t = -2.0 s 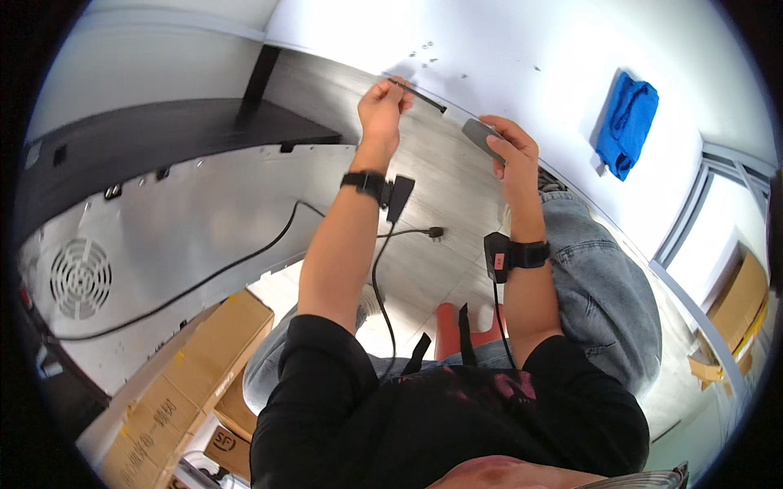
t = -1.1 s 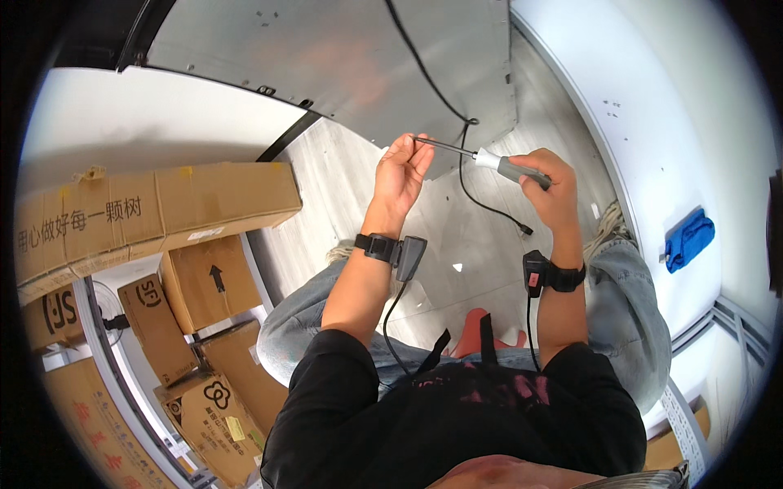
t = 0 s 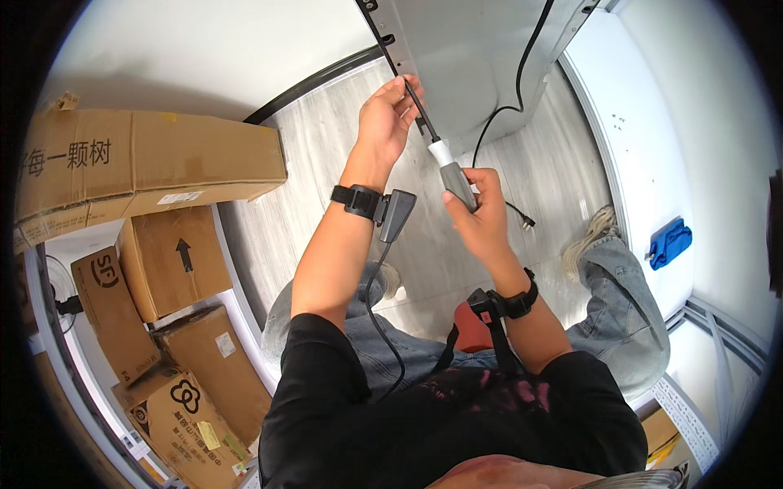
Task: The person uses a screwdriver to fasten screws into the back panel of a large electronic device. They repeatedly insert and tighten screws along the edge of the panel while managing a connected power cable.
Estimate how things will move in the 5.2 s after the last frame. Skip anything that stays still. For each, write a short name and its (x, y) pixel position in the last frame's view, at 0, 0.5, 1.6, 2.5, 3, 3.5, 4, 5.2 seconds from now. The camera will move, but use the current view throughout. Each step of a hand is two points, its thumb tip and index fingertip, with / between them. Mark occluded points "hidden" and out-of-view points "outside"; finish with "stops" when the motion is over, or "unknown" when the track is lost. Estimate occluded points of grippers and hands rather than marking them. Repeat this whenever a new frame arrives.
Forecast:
gray and white screwdriver: (440, 153) (432, 144) (430, 139) (429, 135) (423, 135) (421, 134) stops
small silver screw: (405, 81) (398, 66) stops
right hand: (446, 196)/(462, 176) (433, 187)/(451, 171) (434, 181)/(451, 167) (436, 181)/(454, 158) (425, 186)/(450, 159) (424, 188)/(447, 165) (421, 185)/(447, 164) (415, 189)/(447, 165)

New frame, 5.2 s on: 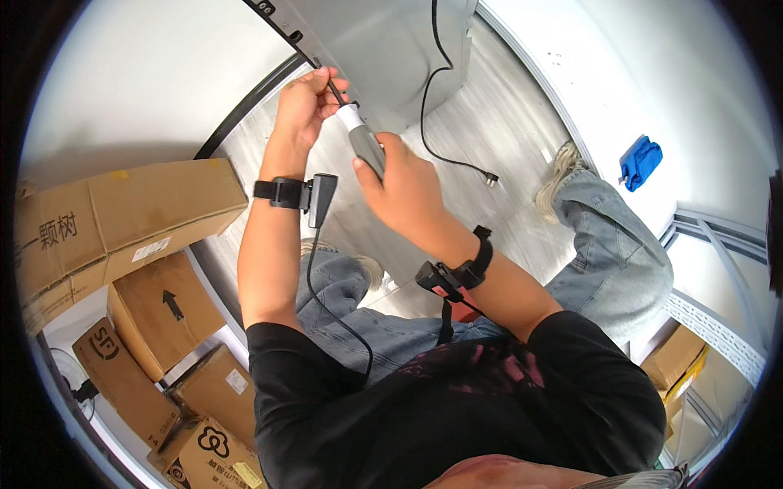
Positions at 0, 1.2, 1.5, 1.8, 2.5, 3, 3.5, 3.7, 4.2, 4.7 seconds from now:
gray and white screwdriver: (350, 117) (352, 115) (351, 110) (362, 115) (553, 99) (578, 110) (581, 111) (575, 106) (533, 98) (449, 127)
small silver screw: hidden hidden hidden hidden hidden hidden hidden (534, 64) (472, 77) (365, 115)
left hand: (325, 68)/(337, 71) (327, 67)/(336, 70) (323, 69)/(331, 73) (332, 75)/(339, 76) (521, 67)/(522, 73) (544, 61)/(542, 54) (540, 54)/(539, 54) (535, 55)/(533, 56) (441, 75)/(447, 76) (356, 112)/(363, 109)
right hand: (361, 170)/(386, 139) (357, 146)/(377, 131) (376, 133)/(362, 155) (390, 142)/(375, 157) (571, 122)/(574, 114) (588, 127)/(591, 121) (591, 129)/(593, 123) (586, 125)/(589, 118) (555, 116)/(555, 105) (483, 138)/(481, 124)

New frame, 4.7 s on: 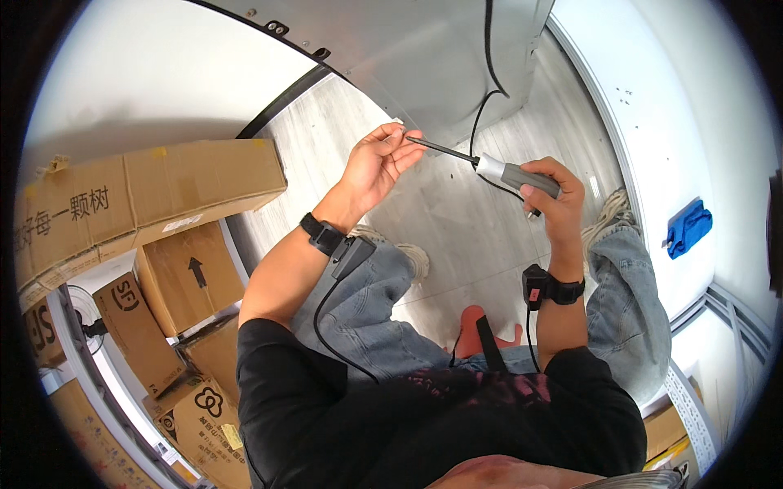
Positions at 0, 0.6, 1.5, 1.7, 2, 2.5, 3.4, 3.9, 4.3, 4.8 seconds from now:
gray and white screwdriver: (491, 167) (468, 166) (430, 170) (424, 167) (422, 162) (417, 160) (410, 161) stops
small silver screw: (405, 136) (395, 137) (388, 103) (387, 102) (383, 98) stops
left hand: (395, 132)/(403, 129) (390, 138)/(395, 134) (387, 110)/(401, 108) (383, 105)/(397, 102) (379, 101)/(393, 99) stops
right hand: (525, 188)/(526, 171) (496, 186)/(498, 172) (439, 202)/(450, 180) (434, 198)/(445, 177) (432, 195)/(442, 174) (424, 193)/(436, 175) (416, 187)/(432, 183) (426, 183)/(433, 184) (418, 192)/(434, 176) (417, 202)/(423, 184)

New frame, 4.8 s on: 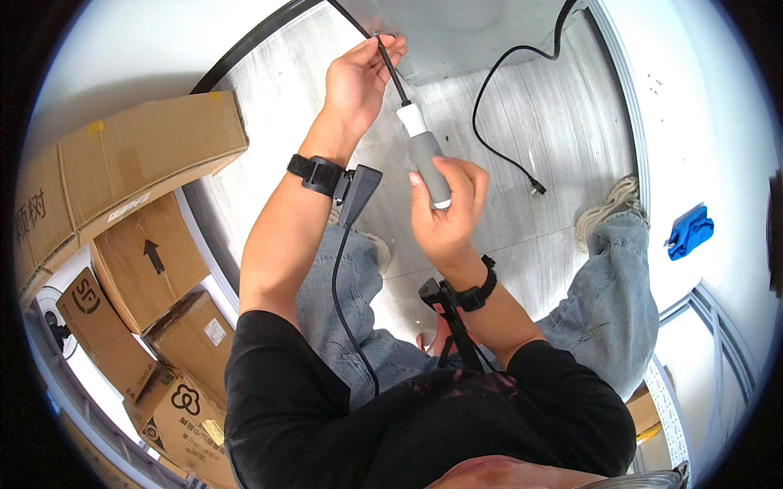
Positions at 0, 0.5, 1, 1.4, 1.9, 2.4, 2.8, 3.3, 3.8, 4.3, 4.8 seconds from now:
gray and white screwdriver: (412, 120) (412, 121) (408, 120) (411, 121) (407, 123) (416, 120) (425, 124) (429, 180) (755, 289) (705, 131) (685, 116)
left hand: (368, 40)/(391, 41) (367, 42)/(392, 40) (368, 44)/(391, 38) (367, 43)/(390, 38) (368, 43)/(392, 37) (368, 41)/(393, 37) (370, 43)/(395, 37) (362, 92)/(401, 83) (736, 207)/(732, 196) (651, 100)/(648, 93) (638, 86)/(635, 81)
right hand: (416, 180)/(430, 160) (415, 177)/(446, 153) (413, 181)/(434, 157) (428, 161)/(429, 160) (434, 157)/(414, 166) (457, 152)/(413, 176) (459, 155)/(428, 177) (466, 245)/(449, 249) unknown

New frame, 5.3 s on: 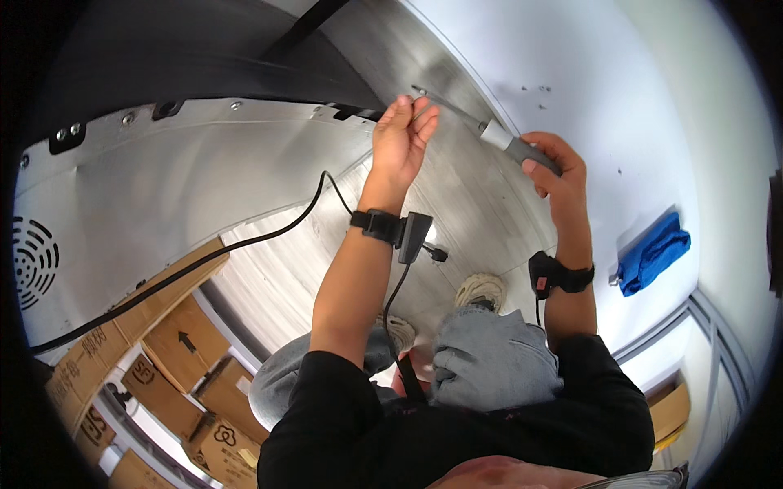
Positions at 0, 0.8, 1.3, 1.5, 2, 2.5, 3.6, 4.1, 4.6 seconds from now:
gray and white screwdriver: (497, 134) (455, 165) (438, 178) (413, 180) (414, 186) (411, 172) (408, 168) stops
small silver screw: hidden (375, 135) (389, 137) (381, 132) (371, 122) (369, 105) stops
left hand: (404, 97)/(415, 100) (365, 128)/(377, 132) (383, 130)/(394, 136) (378, 125)/(388, 132) (368, 119)/(377, 125) (367, 108)/(375, 104) stops
right hand: (527, 165)/(526, 142) (485, 187)/(483, 166) (471, 202)/(467, 179) (452, 208)/(442, 187) (429, 217)/(444, 202) (421, 204)/(434, 190) (424, 197)/(433, 185) (422, 202)/(441, 191) (430, 201)/(446, 191)

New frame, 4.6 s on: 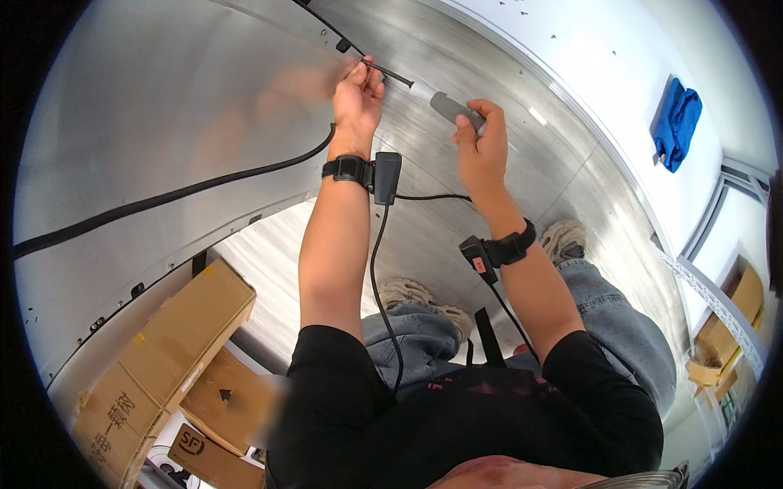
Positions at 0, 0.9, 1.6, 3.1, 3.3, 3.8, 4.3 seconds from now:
gray and white screwdriver: (423, 92) (419, 97) (424, 94) (419, 95) (423, 94) (430, 94) (517, 98)
left hand: (361, 65)/(367, 59) (362, 63)/(369, 58) (361, 64)/(368, 58) (362, 63)/(371, 57) (362, 63)/(372, 56) (362, 64)/(370, 58) (445, 51)/(448, 45)
right hand: (457, 119)/(469, 107) (450, 124)/(464, 113) (458, 122)/(470, 106) (456, 120)/(471, 107) (462, 115)/(470, 111) (479, 111)/(463, 134) (561, 125)/(553, 121)

